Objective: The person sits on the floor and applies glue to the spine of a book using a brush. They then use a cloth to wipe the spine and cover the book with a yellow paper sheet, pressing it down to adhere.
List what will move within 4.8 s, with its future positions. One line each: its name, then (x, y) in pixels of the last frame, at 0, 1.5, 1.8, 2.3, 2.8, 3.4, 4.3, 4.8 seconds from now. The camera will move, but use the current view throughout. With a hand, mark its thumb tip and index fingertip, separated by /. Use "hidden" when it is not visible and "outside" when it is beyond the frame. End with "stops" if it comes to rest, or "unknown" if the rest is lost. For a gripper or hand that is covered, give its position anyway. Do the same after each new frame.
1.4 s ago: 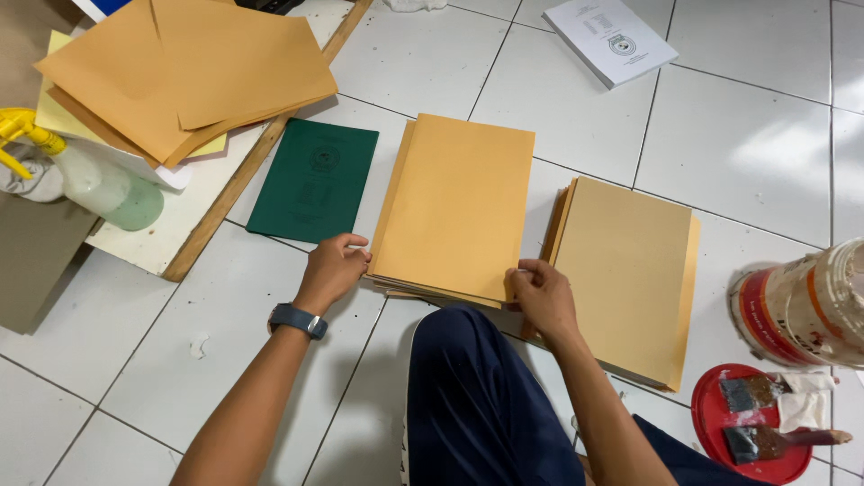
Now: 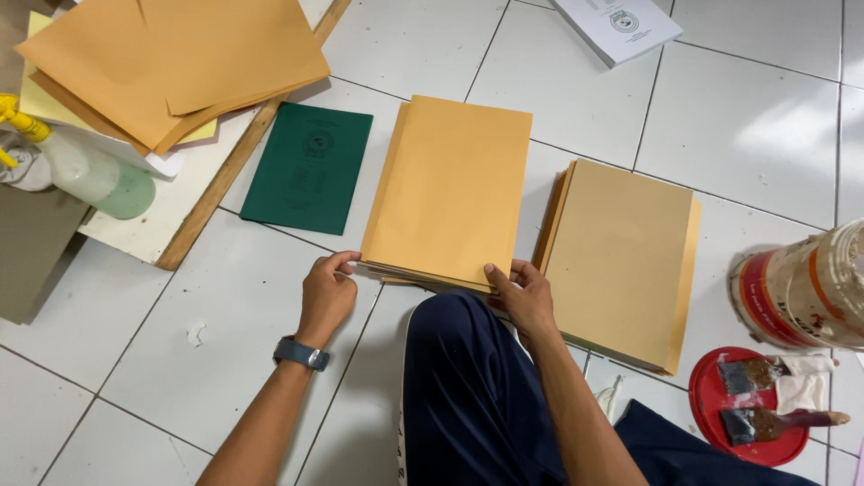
paintbrush with maroon handle: (779, 423) (779, 423) (779, 423) (793, 423) outside outside (850, 441) (823, 428)
left hand: (340, 287)/(359, 260) (657, 297)/(669, 286) (634, 304)/(656, 290) (637, 308)/(653, 294) (640, 307)/(658, 293) (641, 304)/(662, 289) (641, 308)/(658, 295) (640, 308)/(657, 295)
right hand: (485, 265)/(498, 266) (830, 466)/(827, 463) outside/(863, 458) (850, 412)/(846, 426) outside (863, 266)/outside outside (856, 422)/(838, 425)

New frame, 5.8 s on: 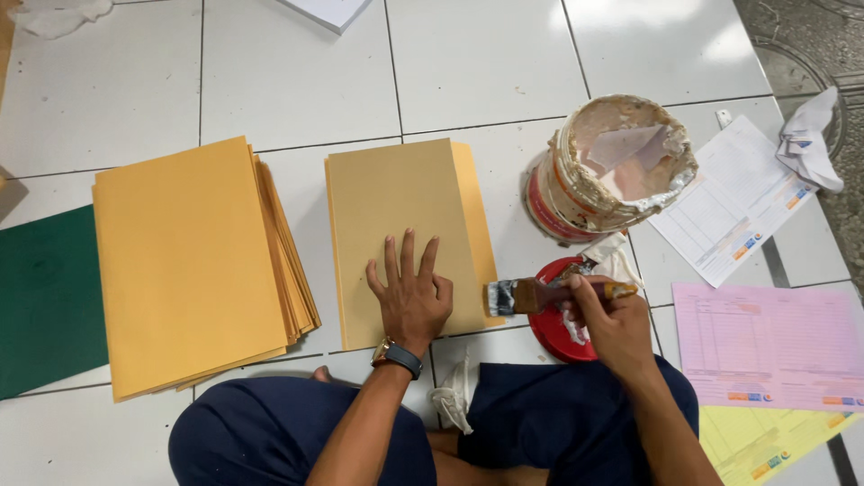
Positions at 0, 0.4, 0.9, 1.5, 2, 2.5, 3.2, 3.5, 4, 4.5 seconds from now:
paintbrush with maroon handle: (548, 293) (541, 292) (524, 268) (508, 225) (513, 209) (503, 192) (492, 171) (472, 151) (477, 121) (474, 104)
right hand: (576, 278)/(566, 289) (567, 273)/(555, 284) (551, 244)/(542, 262) (528, 202)/(522, 228) (536, 187)/(527, 215) (527, 169)/(517, 189) (506, 146)/(503, 169) (487, 130)/(485, 150) (486, 93)/(485, 123) (488, 84)/(484, 105)

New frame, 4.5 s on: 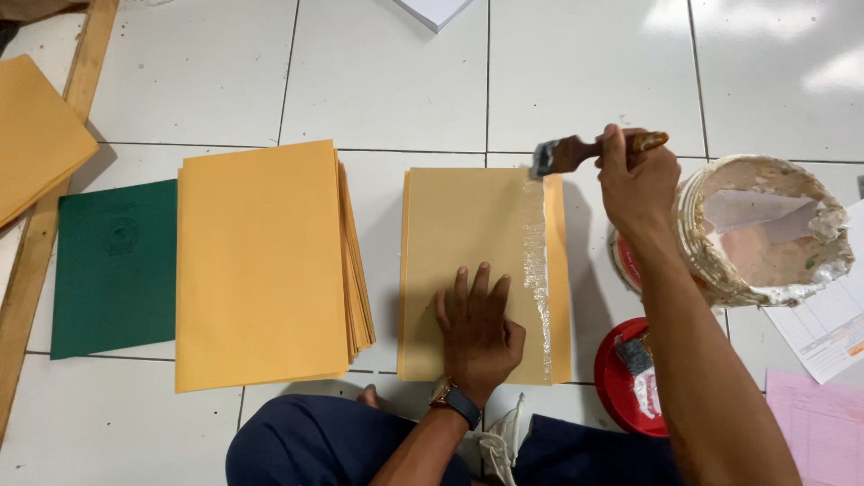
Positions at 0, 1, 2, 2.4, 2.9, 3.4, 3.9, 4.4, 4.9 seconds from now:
paintbrush with maroon handle: (591, 150) (619, 332) (586, 325) (582, 445) (562, 420) (601, 383) (598, 382) (596, 383) (619, 343)
right hand: (614, 130)/(600, 150) (644, 316)/(622, 341) (591, 327)/(586, 322) (590, 450)/(580, 439) (562, 445)/(556, 428) (621, 368)/(607, 391) (629, 371)/(612, 380) (620, 370)/(606, 384) (642, 335)/(627, 339)

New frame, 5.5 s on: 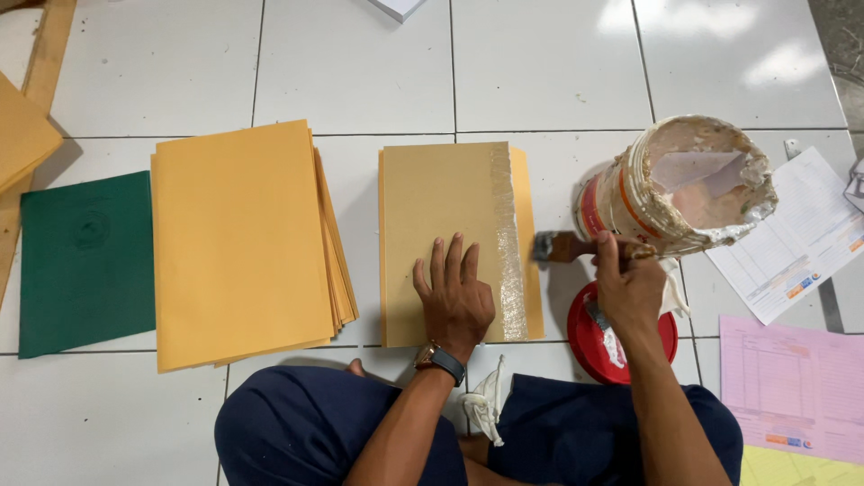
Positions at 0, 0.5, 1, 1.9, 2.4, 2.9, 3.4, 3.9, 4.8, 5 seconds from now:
paintbrush with maroon handle: (586, 248) (550, 205) (540, 137) (700, 315) (805, 252) (700, 332) (658, 342) stops
left hand: (472, 280)/(474, 245) (474, 280)/(476, 244) (473, 280)/(475, 242) (473, 278)/(478, 244) (473, 281)/(476, 248) (474, 280)/(478, 246) (474, 283)/(481, 246) (476, 267)/(492, 238) (521, 231)/(503, 248) (519, 236)/(505, 253)
right hand: (601, 230)/(585, 259) (575, 179)/(562, 199) (562, 115)/(550, 134) (750, 308)/(723, 309) (850, 258)/(829, 255) (753, 316)/(719, 325) (697, 323)/(691, 343) (536, 281)/(531, 279) (517, 265)/(516, 266) (515, 262)/(514, 270)

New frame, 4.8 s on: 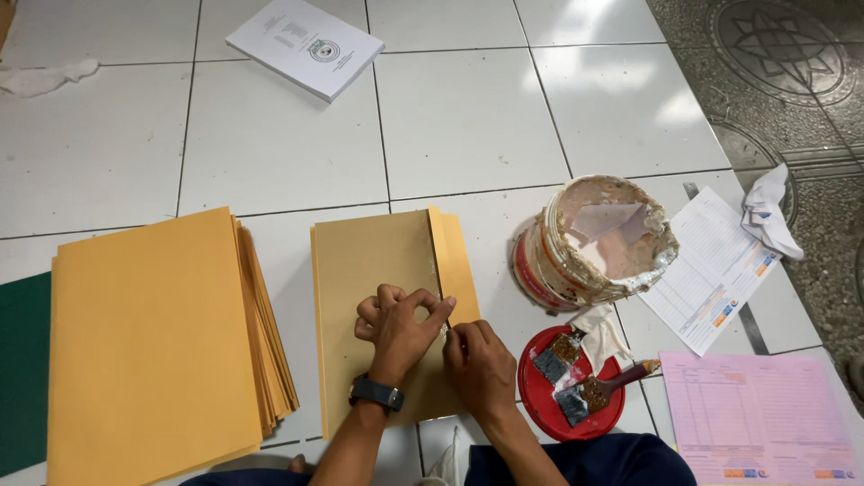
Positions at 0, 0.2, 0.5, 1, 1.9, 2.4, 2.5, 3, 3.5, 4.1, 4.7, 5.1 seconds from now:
small white wiping cloth: (444, 467) (444, 467) (444, 467) (449, 456) (453, 291) (458, 300) (453, 281) (467, 354) (464, 335) (463, 319) (468, 332) (472, 356)
left hand: (453, 301)/(438, 320) (453, 306)/(442, 323) (443, 306)/(438, 322) (443, 306)/(437, 324) (441, 309)/(425, 326) (440, 309)/(425, 326) (439, 310)/(426, 326) (437, 311)/(430, 326) (438, 310)/(425, 327) (436, 313)/(425, 329) (430, 316)/(429, 324) (435, 312)/(414, 272)
right hand: (455, 334)/(455, 335) (452, 332)/(453, 339) (450, 340)/(451, 339) (427, 485)/(425, 466) (460, 289)/(454, 286) (452, 298)/(458, 289) (447, 278)/(453, 268) (463, 347)/(469, 328) (458, 337)/(466, 315) (456, 315)/(471, 288) (461, 327)/(473, 303) (467, 348)/(475, 327)

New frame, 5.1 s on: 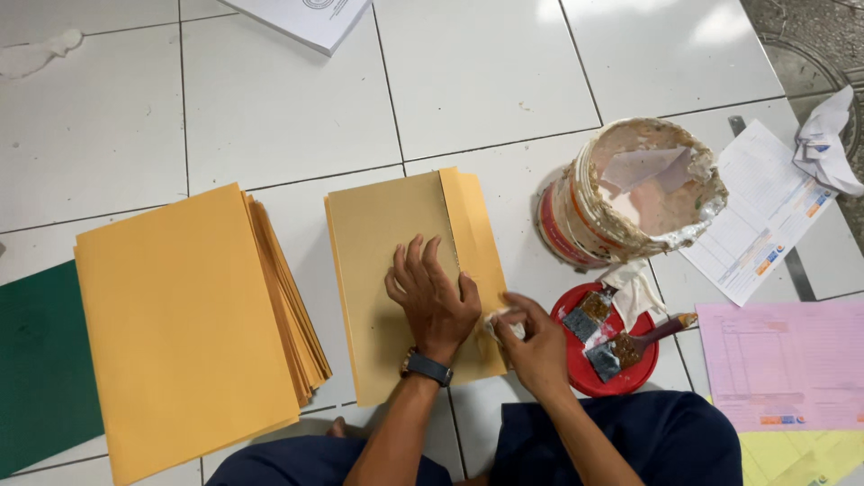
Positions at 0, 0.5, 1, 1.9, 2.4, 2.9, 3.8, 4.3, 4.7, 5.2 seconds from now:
small white wiping cloth: (501, 324) (458, 181) (476, 247) (457, 217) (471, 264) (446, 178) (485, 343) (518, 385) (493, 358) (477, 260)
left hand: (460, 282)/(437, 243) (458, 279)/(443, 247) (457, 278)/(446, 257) (452, 283)/(444, 261) (450, 283)/(439, 261) (439, 290)/(442, 269) (418, 296)/(419, 266) (431, 303)/(437, 275) (441, 317)/(439, 284) (448, 314)/(442, 278)
right hand: (496, 317)/(502, 295) (458, 175)/(465, 166) (475, 243)/(480, 222) (453, 212)/(468, 191) (463, 256)/(474, 235) (441, 174)/(459, 160) (474, 340)/(494, 315) (512, 371)/(513, 367) (485, 354)/(494, 343) (472, 259)/(486, 241)

